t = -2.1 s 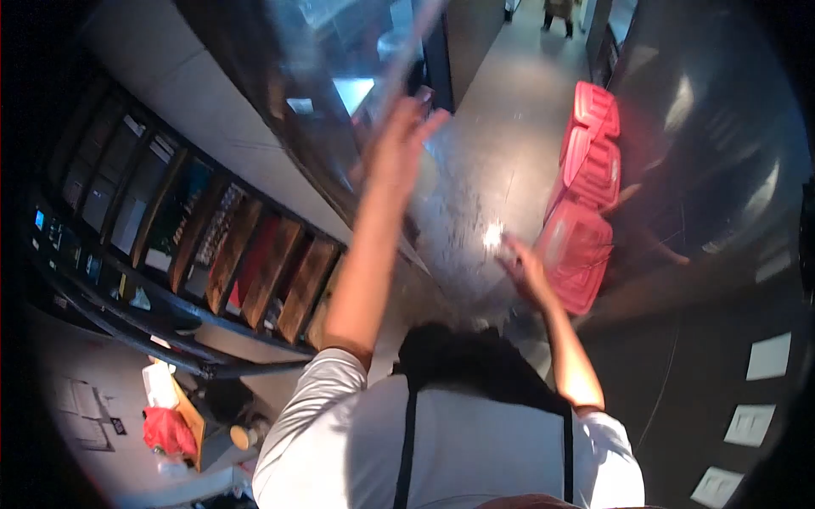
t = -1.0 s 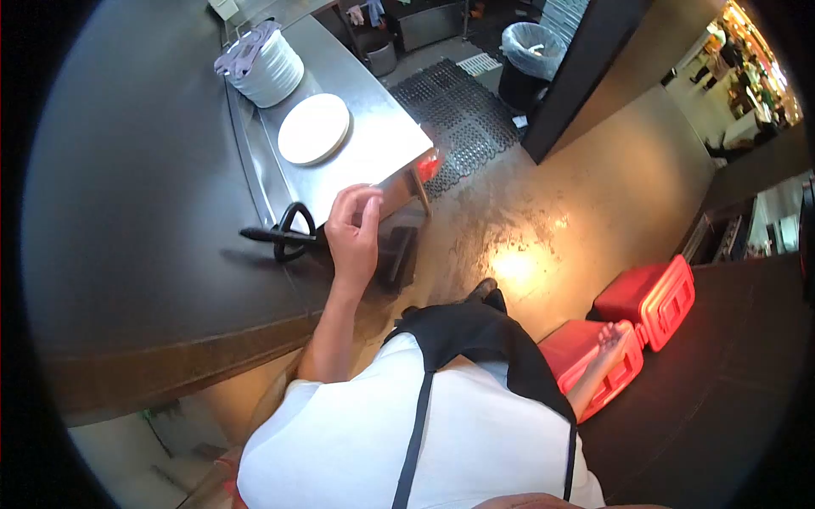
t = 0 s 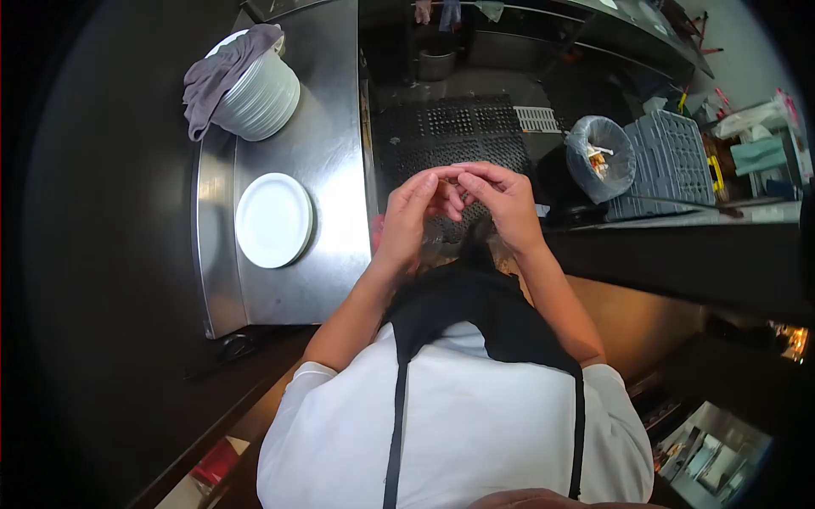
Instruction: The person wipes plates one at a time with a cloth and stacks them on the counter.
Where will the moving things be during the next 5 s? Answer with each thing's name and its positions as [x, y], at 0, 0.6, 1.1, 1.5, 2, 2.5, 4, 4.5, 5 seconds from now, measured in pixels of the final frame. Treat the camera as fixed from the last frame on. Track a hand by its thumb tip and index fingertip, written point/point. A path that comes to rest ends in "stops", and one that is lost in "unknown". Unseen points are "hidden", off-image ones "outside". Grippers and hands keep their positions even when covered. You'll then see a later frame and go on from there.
gray-purple cloth: [224, 74] [224, 74] [224, 74] [234, 67] [246, 65] [248, 74] [214, 53] [202, 56] [206, 85]
white plate: [234, 64] [234, 64] [234, 64] [234, 64] [234, 64] [234, 64] [227, 75] [269, 29] [262, 53]
left hand: [429, 174]/[460, 173] [398, 84]/[403, 83] [233, 66]/[220, 69] [224, 59]/[209, 62] [224, 72]/[211, 80] [277, 70]/[265, 84] [195, 96]/[188, 107] [229, 45]/[212, 63] [241, 81]/[231, 94]
right hand: [465, 180]/[454, 170] [504, 83]/[498, 86] [496, 72]/[499, 63] [452, 43]/[450, 43] [243, 52]/[226, 54] [247, 45]/[234, 56] [235, 38]/[226, 34] [230, 9]/[220, 35] [256, 34]/[259, 60]

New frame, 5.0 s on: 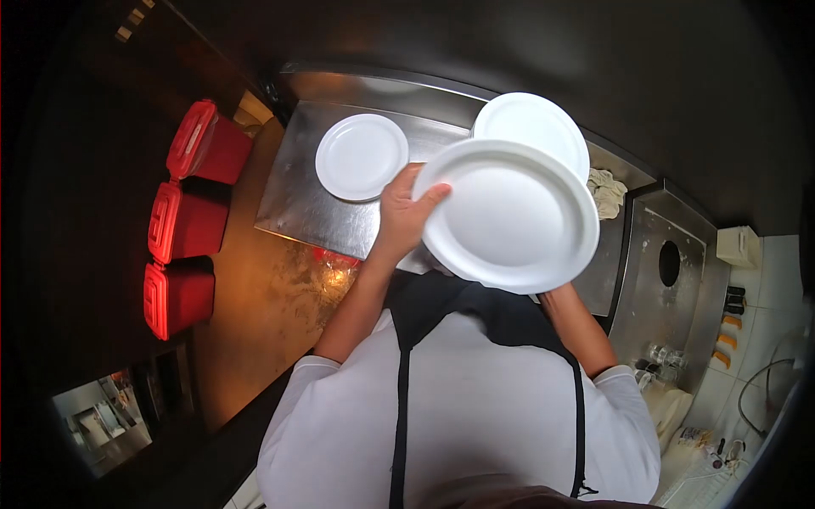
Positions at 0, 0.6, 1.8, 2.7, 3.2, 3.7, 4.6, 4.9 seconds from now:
gray-purple cloth: [511, 124] [446, 127] [467, 143] [497, 113] [564, 161] [572, 136] [506, 156] [369, 106]
white plate: [506, 214] [465, 217] [352, 157] [357, 151] stops
white plate: [532, 134] [532, 134] [532, 134] [532, 134] [544, 155] [551, 218] [412, 194] [400, 204]
left hand: [445, 187]/[440, 167] [420, 164]/[384, 119] [314, 151]/[311, 150] [372, 125]/[376, 111] [515, 106]/[504, 93] [522, 153]/[505, 128] [371, 142]/[374, 132] [362, 149]/[369, 131]
right hand: [544, 212]/[508, 204] [469, 175]/[443, 170] [485, 174]/[484, 140] [512, 134]/[517, 109] [584, 193]/[596, 171] [576, 166]/[550, 151] [510, 209]/[495, 182] [417, 162]/[407, 147]

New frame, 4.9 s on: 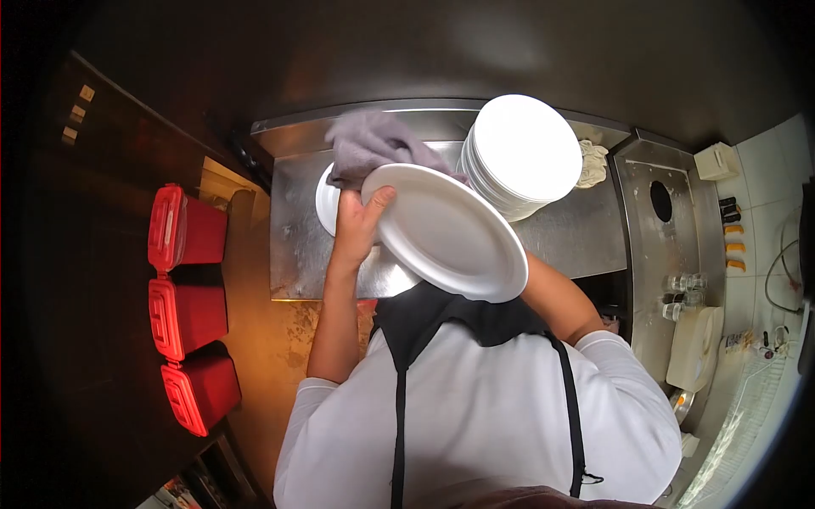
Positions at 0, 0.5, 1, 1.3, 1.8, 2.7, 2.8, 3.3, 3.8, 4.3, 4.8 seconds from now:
gray-purple cloth: [379, 145] [513, 274] [558, 140] [519, 122] [541, 138] [516, 180] [531, 177] [588, 130] [431, 136] [540, 254] [428, 143]
white plate: [444, 233] [418, 230] [345, 206] [346, 205] [361, 197] stops
white plate: [527, 148] [527, 148] [527, 148] [527, 148] [527, 148] [527, 148] [527, 148] [523, 167] [512, 210] [444, 190] [467, 235]
left hand: [392, 190]/[388, 170] [347, 217]/[348, 209] [305, 217]/[302, 216] [308, 213]/[302, 215] [326, 210]/[311, 209] [504, 94]/[495, 85] [504, 108]/[494, 100] [514, 126]/[504, 115] [487, 174]/[393, 143] [381, 181]/[383, 180] [430, 188]/[405, 166]
right hand: [452, 189]/[431, 176] [452, 232]/[437, 224] [556, 134]/[572, 119] [520, 129]/[520, 100] [536, 133]/[545, 111] [522, 204]/[520, 179] [554, 209]/[556, 183] [595, 124]/[586, 118] [538, 158]/[520, 157] [554, 175]/[537, 171] [474, 170]/[448, 172]

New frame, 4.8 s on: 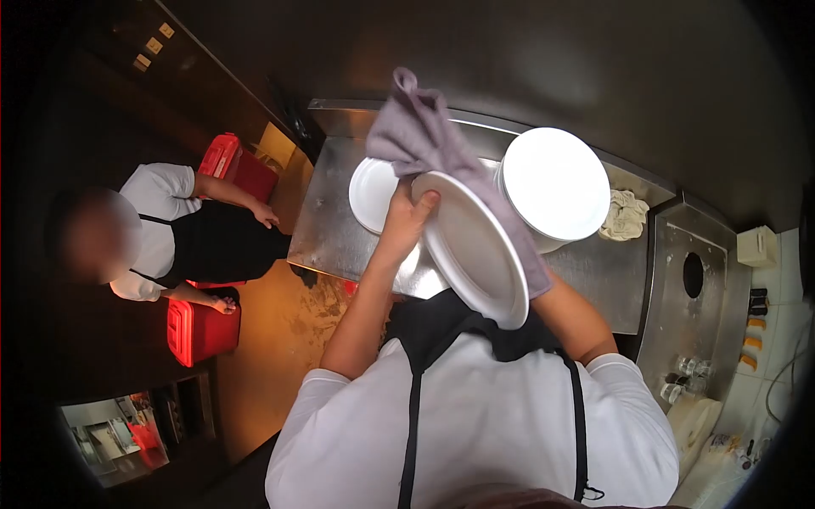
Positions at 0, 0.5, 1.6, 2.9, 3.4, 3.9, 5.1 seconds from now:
gray-purple cloth: [433, 146] [469, 230] [564, 133] [539, 149] [536, 164] [534, 179] hidden
white plate: [470, 249] [433, 255] [389, 202] [389, 188] stops
left hand: [435, 191]/[425, 168] [363, 210]/[396, 188] [348, 197]/[351, 200] [353, 202]/[349, 219] unknown
right hand: [470, 180]/[449, 178] [498, 271]/[477, 248] [596, 131]/[570, 127] [540, 160]/[546, 135] unknown

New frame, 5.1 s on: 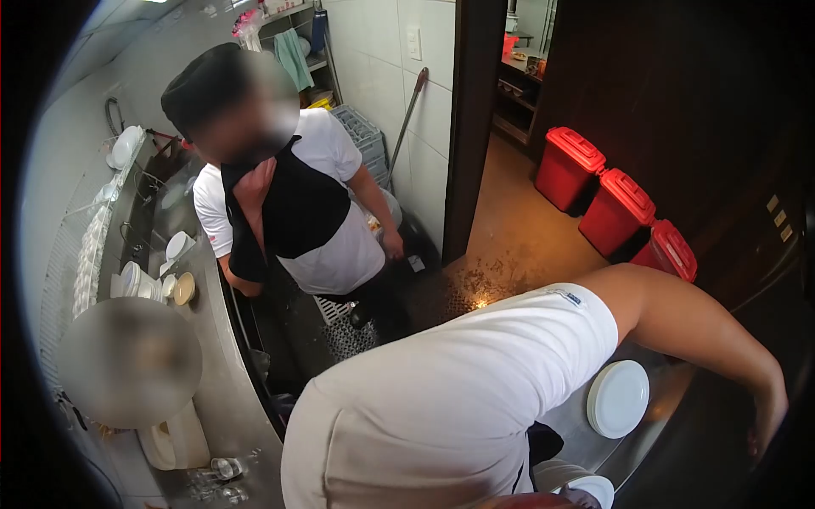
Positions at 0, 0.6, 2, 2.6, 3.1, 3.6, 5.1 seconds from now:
gray-purple cloth: hidden [570, 507] outside outside outside outside hidden
white plate: [588, 492] [588, 492] [588, 492] [588, 492] [588, 492] outside [596, 457]

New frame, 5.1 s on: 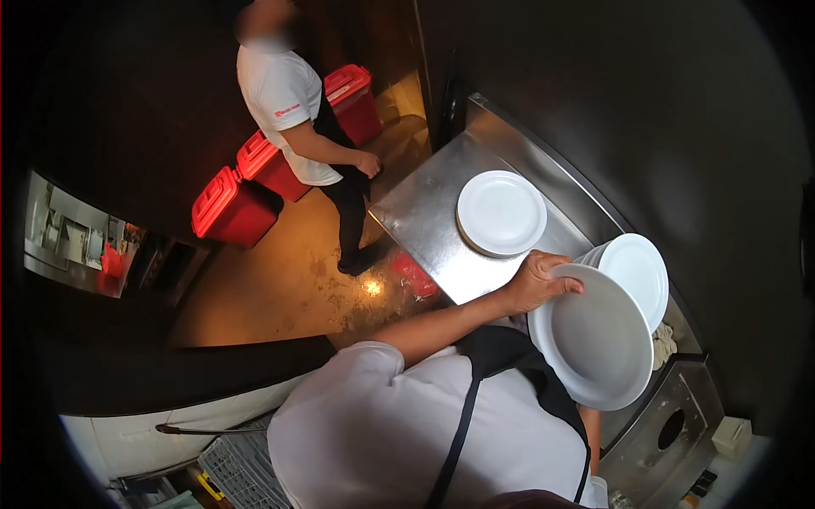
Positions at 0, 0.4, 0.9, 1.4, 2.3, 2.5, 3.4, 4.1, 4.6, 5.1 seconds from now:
gray-purple cloth: hidden [632, 357] [619, 304] [596, 240] [656, 316] [635, 286] [606, 274] [631, 319] [656, 340] [627, 260]
white plate: [592, 336] [571, 303] [551, 298] [563, 295] [480, 210] [478, 204] [510, 211] stops
white plate: [634, 280] [634, 280] [634, 280] [634, 280] [634, 280] [634, 280] [634, 280] [634, 280] [626, 285] [580, 308]
left hand: [581, 293]/[583, 276] [562, 248]/[562, 244] [537, 241]/[540, 200] [557, 238]/[556, 193] [451, 192]/[445, 194] [451, 185]/[449, 186] [499, 190]/[491, 171] [641, 249]/[641, 236] [627, 243]/[630, 233] [595, 249]/[590, 208]
right hand: [592, 374]/[599, 354] [611, 364]/[619, 343] [559, 337]/[559, 317] [563, 252]/[559, 230] [678, 291]/[690, 283] [637, 296]/[657, 284] [610, 277]/[622, 263] [615, 326]/[631, 313] [663, 340]/[675, 334] [602, 286]/[612, 267]

